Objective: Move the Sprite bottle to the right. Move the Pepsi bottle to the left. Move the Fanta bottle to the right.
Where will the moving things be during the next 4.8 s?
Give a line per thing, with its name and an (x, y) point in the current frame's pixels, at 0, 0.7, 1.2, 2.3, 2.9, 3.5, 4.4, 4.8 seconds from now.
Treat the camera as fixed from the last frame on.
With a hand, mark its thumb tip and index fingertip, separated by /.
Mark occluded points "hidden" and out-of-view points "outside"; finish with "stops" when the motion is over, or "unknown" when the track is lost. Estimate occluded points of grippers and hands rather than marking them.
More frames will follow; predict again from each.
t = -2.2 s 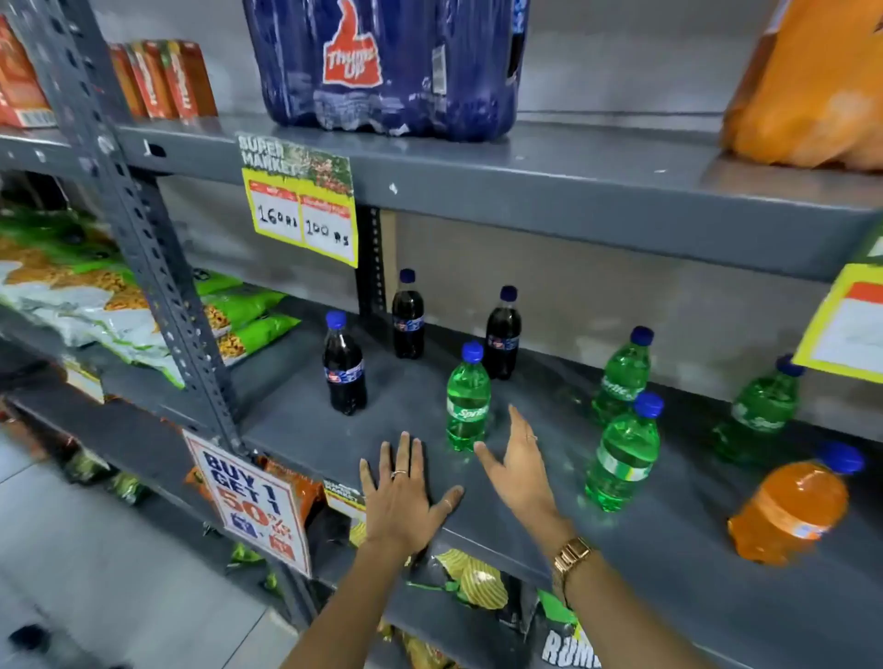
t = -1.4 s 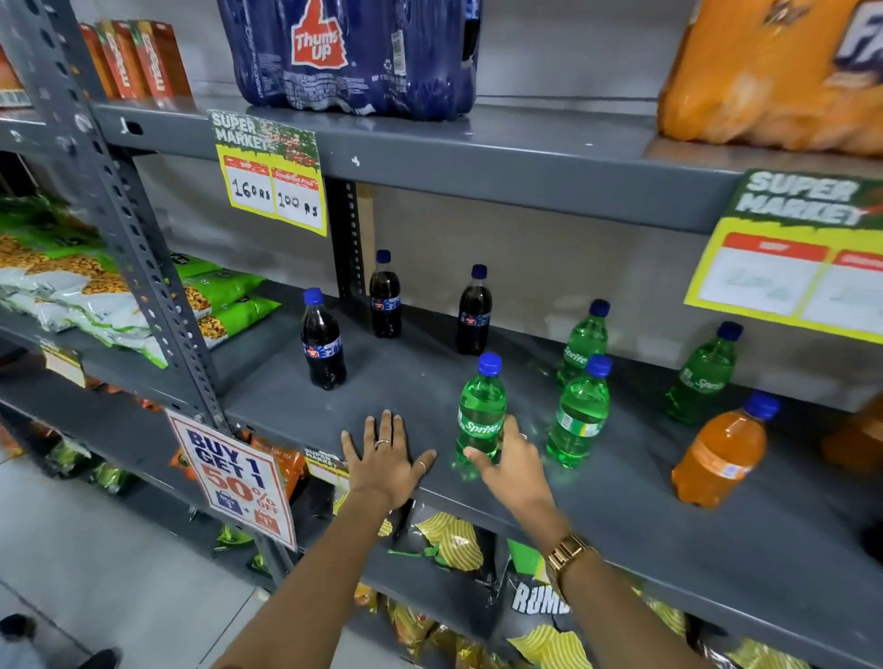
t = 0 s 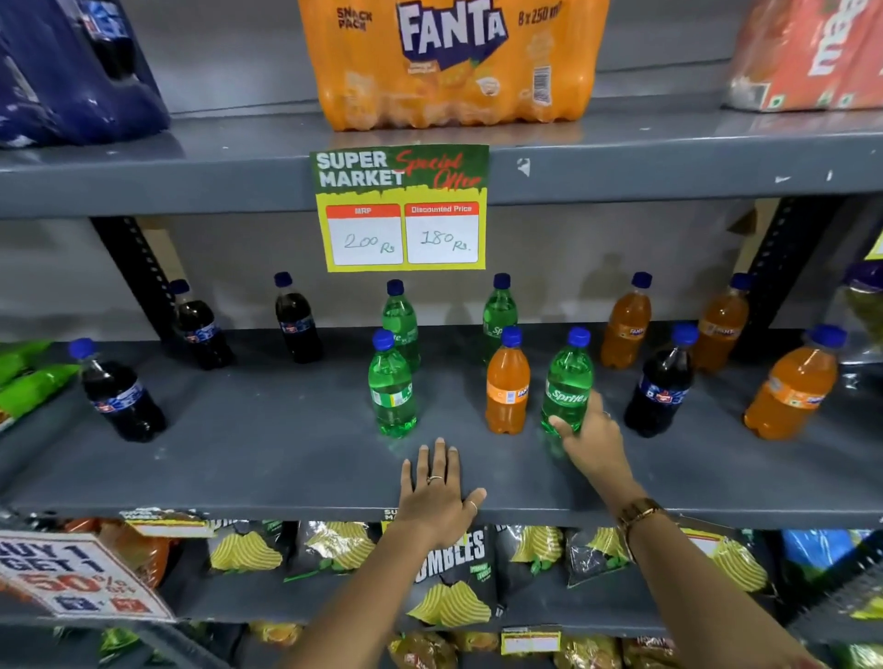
dark Pepsi bottle: (661, 385) (661, 385) (637, 402) (319, 414) (251, 384) (251, 391) stops
orange Fanta bottle: (506, 385) (506, 385) (506, 385) (506, 385) (506, 385) (506, 385) (501, 380) (563, 424)
left hand: (477, 484)/(449, 441) (478, 485)/(450, 442) (477, 484)/(449, 442) (235, 488)/(185, 452) (210, 492)/(183, 449) (244, 480)/(222, 449) (411, 481)/(392, 441) (481, 480)/(470, 443)
right hand: (554, 421)/(580, 401) (629, 411)/(691, 404) (606, 434)/(643, 434) (300, 452)/(345, 432) (239, 422)/(280, 403) (324, 433)/(325, 417) (487, 415)/(516, 394) (543, 456)/(577, 430)

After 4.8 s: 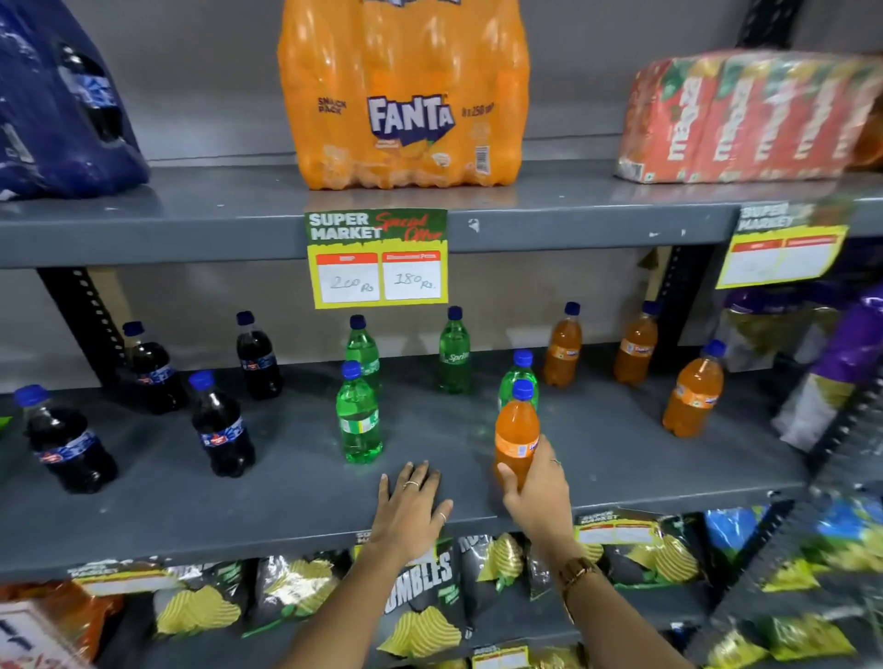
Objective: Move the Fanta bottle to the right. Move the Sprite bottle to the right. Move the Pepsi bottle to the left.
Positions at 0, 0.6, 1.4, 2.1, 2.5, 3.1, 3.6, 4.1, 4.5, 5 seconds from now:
green Sprite bottle: (517, 382) (517, 382) (517, 382) (517, 382) (490, 403) (467, 404) stops
orange Fanta bottle: (517, 435) (599, 400) (600, 392) (592, 393) (592, 393) (592, 393) (592, 393) (592, 393) (592, 393) hidden
left hand: (448, 495)/(435, 463) (496, 484)/(467, 444) (497, 485)/(468, 443) (486, 486)/(458, 445) (452, 496)/(425, 454) (434, 511)/(402, 462) (435, 511)/(401, 465) (373, 499)/(352, 466) (254, 515)/(216, 486) (218, 531)/(150, 489)
right hand: (502, 467)/(530, 441) (580, 432)/(605, 410) (576, 429)/(600, 415) (533, 442)/(554, 431) (480, 442)/(492, 415) (446, 450)/(477, 424) (457, 450)/(468, 422) (422, 472)/(433, 464) (308, 500)/(310, 477) (231, 479)/(257, 437)

